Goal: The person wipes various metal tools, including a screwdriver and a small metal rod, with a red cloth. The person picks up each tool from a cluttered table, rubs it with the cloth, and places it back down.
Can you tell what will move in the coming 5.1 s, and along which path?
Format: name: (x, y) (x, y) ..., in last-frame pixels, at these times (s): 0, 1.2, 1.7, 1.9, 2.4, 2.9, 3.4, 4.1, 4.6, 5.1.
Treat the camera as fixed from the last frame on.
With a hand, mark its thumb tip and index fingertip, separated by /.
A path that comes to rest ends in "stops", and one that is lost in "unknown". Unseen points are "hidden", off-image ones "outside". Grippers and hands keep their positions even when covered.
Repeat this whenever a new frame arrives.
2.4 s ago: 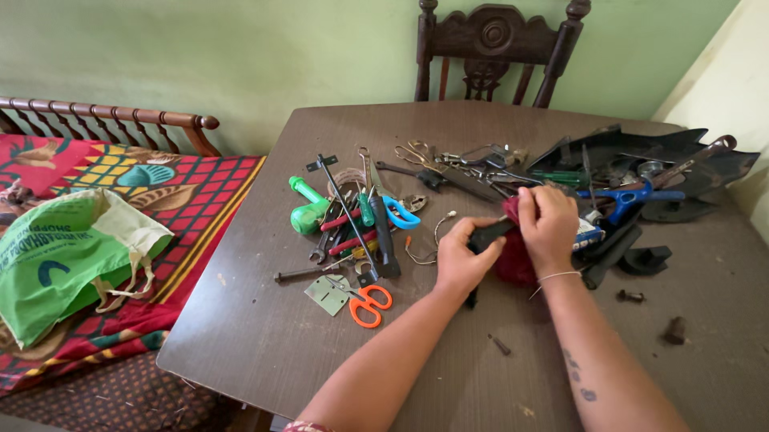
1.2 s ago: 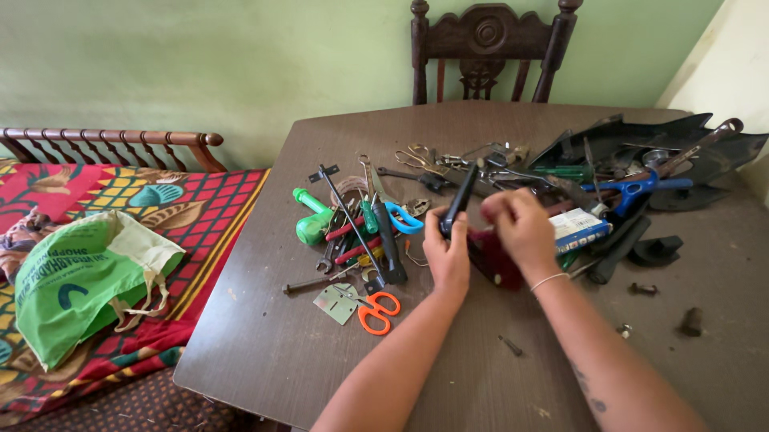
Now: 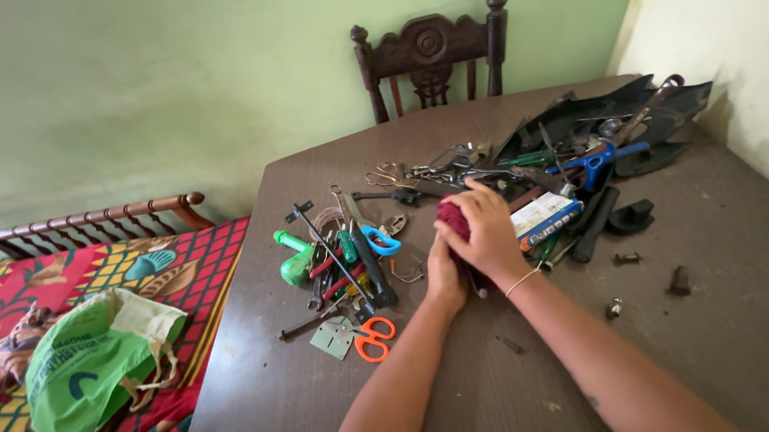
red cloth: (453, 218) (453, 210) (450, 217) (428, 238) (484, 192) (456, 198) (472, 184) (497, 185) (484, 226) (532, 212)
black L-shaped tool: (471, 271) (462, 273) (455, 261) (458, 206) (459, 246) (457, 247) (469, 231) (492, 228) (507, 243) (484, 231)
left hand: (440, 228)/(463, 216) (436, 224)/(460, 219) (427, 226)/(456, 221) (422, 226)/(445, 215) (443, 219)/(472, 213) (442, 223)/(439, 196) (484, 250)/(442, 199) (501, 247)/(477, 223) (510, 255)/(512, 280) (464, 231)/(481, 270)
right hand: (438, 226)/(448, 200) (439, 225)/(440, 206) (447, 228)/(441, 210) (425, 254)/(417, 238) (470, 200)/(473, 179) (446, 213)/(455, 186) (460, 201)/(469, 174) (491, 179)/(483, 193) (526, 160)/(518, 193) (553, 154)/(548, 191)

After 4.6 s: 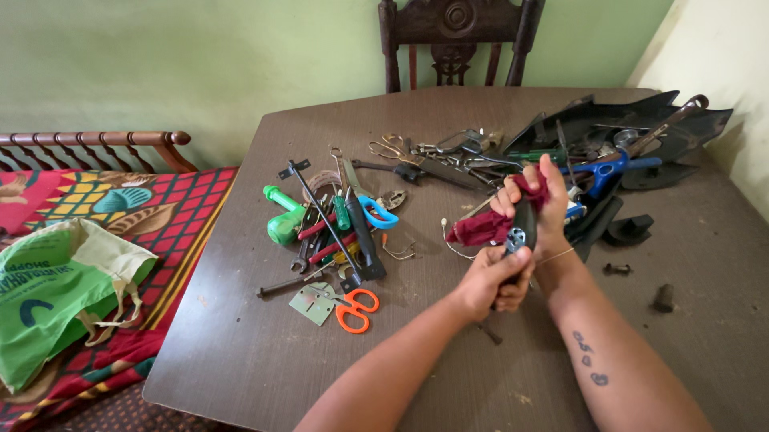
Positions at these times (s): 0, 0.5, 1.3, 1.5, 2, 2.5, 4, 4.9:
red cloth: (495, 218) (548, 211) (532, 196) (529, 178) (498, 197) (516, 195) (473, 191) (547, 175)
black L-shaped tool: (519, 238) (499, 223) (521, 245) (511, 247) (480, 242) (466, 219) (458, 218) (500, 230)
left hand: (523, 250)/(520, 275) (480, 219)/(492, 261) (528, 269)/(491, 259) (510, 275)/(486, 261) (497, 255)/(481, 246) (473, 229)/(470, 231) (469, 225)/(452, 205) (517, 241)/(489, 225)
right hand: (550, 157)/(536, 190) (581, 155)/(568, 192) (538, 152)/(533, 174) (509, 163)/(514, 179) (467, 191)/(482, 193) (524, 160)/(517, 169) (467, 191)/(461, 170) (552, 147)/(534, 176)

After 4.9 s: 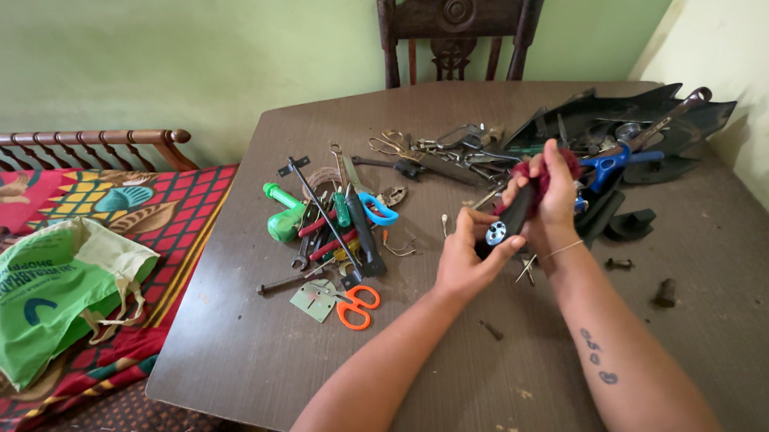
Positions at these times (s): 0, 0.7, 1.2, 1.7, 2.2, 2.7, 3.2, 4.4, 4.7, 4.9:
red cloth: (550, 172) (533, 182) (536, 176) (478, 190) (545, 175) (503, 192) (471, 205) (455, 210) (458, 210) (475, 199)
black L-shaped tool: (502, 228) (497, 240) (515, 239) (466, 225) (497, 235) (486, 222) (452, 212) (453, 255) (450, 250) (452, 240)
left hand: (519, 239)/(491, 222) (487, 224)/(495, 269) (533, 259)/(511, 263) (467, 241)/(451, 202) (502, 251)/(498, 215) (489, 224)/(478, 197) (450, 210)/(455, 192) (433, 207)/(451, 200) (440, 203)/(454, 204) (452, 203)/(461, 210)
right hand: (556, 144)/(537, 173) (544, 150)/(531, 184) (516, 162)/(519, 177) (455, 198)/(462, 166) (520, 161)/(511, 173) (541, 162)/(532, 185) (459, 207)/(454, 179) (441, 219)/(441, 190) (447, 207)/(455, 194) (467, 192)/(473, 184)

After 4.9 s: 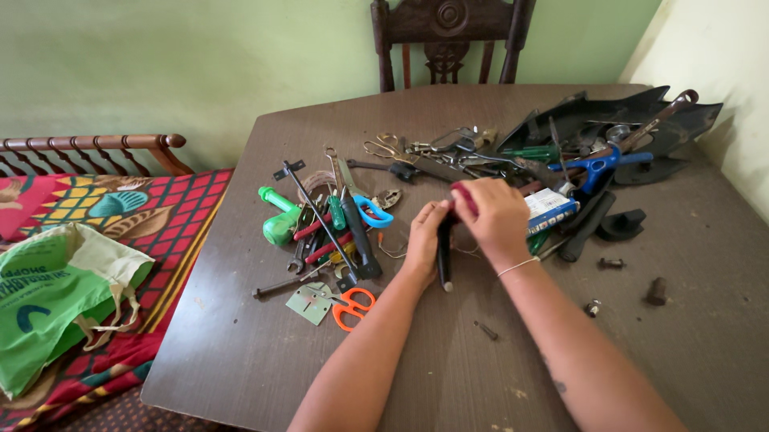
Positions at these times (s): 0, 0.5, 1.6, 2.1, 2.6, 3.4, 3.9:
red cloth: (464, 199) (467, 203) (429, 229) (491, 186) (438, 201) (510, 181) (455, 221)
black L-shaped tool: (443, 240) (445, 239) (440, 272) (459, 232) (468, 230) (483, 226) hidden
left hand: (443, 203)/(452, 211) (442, 205)/(450, 213) (416, 213)/(436, 210) (447, 209)/(458, 218) (418, 208)/(423, 200) (491, 245)/(473, 200) (462, 226)/(453, 216)
right hand: (456, 193)/(462, 185) (457, 196)/(459, 190) (420, 228)/(418, 215) (479, 181)/(485, 174) (422, 208)/(422, 188) (490, 168)/(487, 169) (437, 223)/(449, 220)

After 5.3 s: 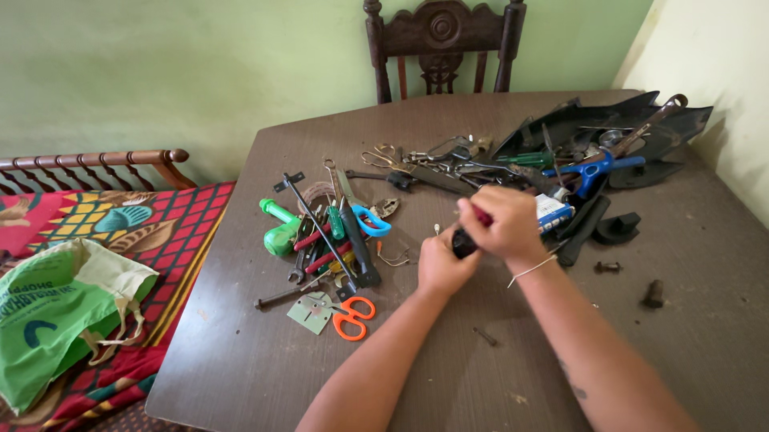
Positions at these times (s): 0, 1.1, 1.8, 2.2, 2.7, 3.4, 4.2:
red cloth: (479, 214) (512, 202) (506, 206) (533, 226) (530, 224) (529, 188) (491, 225)
black L-shaped tool: (463, 244) (318, 180) (319, 227) stops
long flathead screwdriver with black handle: (471, 208) (471, 208) (471, 208) (458, 219) (454, 211) (517, 177) (474, 193)
left hand: (480, 247)/(471, 231) (338, 199)/(302, 180) (396, 207)/(389, 190) (457, 242)/(454, 228) (453, 237)/(447, 214) (465, 232)/(448, 198) (470, 249)/(483, 264)
right hand: (462, 201)/(480, 213) (498, 182)/(507, 198) (500, 190)/(498, 185) (475, 225)/(468, 213) (475, 216)/(458, 210) (556, 157)/(563, 142) (471, 224)/(452, 191)

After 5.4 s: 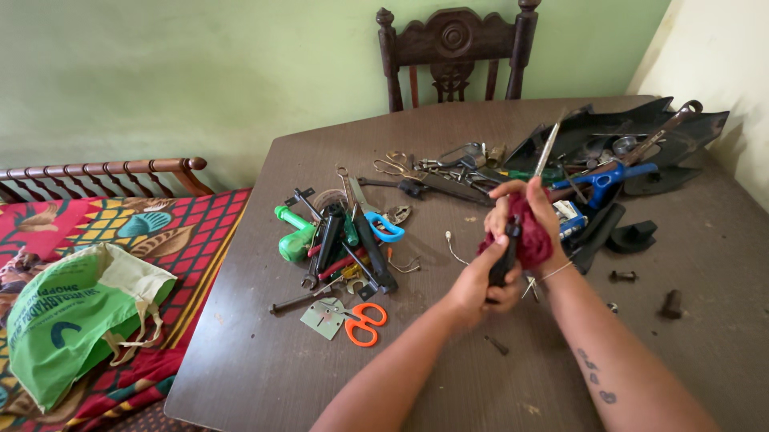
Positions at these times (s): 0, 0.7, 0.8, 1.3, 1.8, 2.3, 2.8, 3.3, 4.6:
red cloth: (526, 234) (484, 209) (463, 202) (471, 195) (544, 185) (503, 204) (483, 209) (557, 185) (536, 198)
long flathead screwdriver with black handle: (529, 196) (482, 188) (452, 185) (482, 175) (537, 218) (505, 218) (487, 224) (531, 231) (516, 235)
left hand: (498, 238)/(504, 279) (480, 235)/(496, 252) (464, 232)/(479, 238) (472, 226)/(479, 234) (519, 254)/(502, 265) (505, 249)/(501, 244) (492, 239)/(494, 249) (522, 268)/(507, 272) (508, 253)/(503, 260)
right hand: (535, 181)/(494, 197) (491, 181)/(490, 184) (447, 214)/(464, 193) (466, 214)/(475, 166) (544, 169)/(550, 155) (495, 191)/(498, 182) (476, 201)/(473, 191) (571, 165)/(592, 150) (558, 165)/(556, 152)

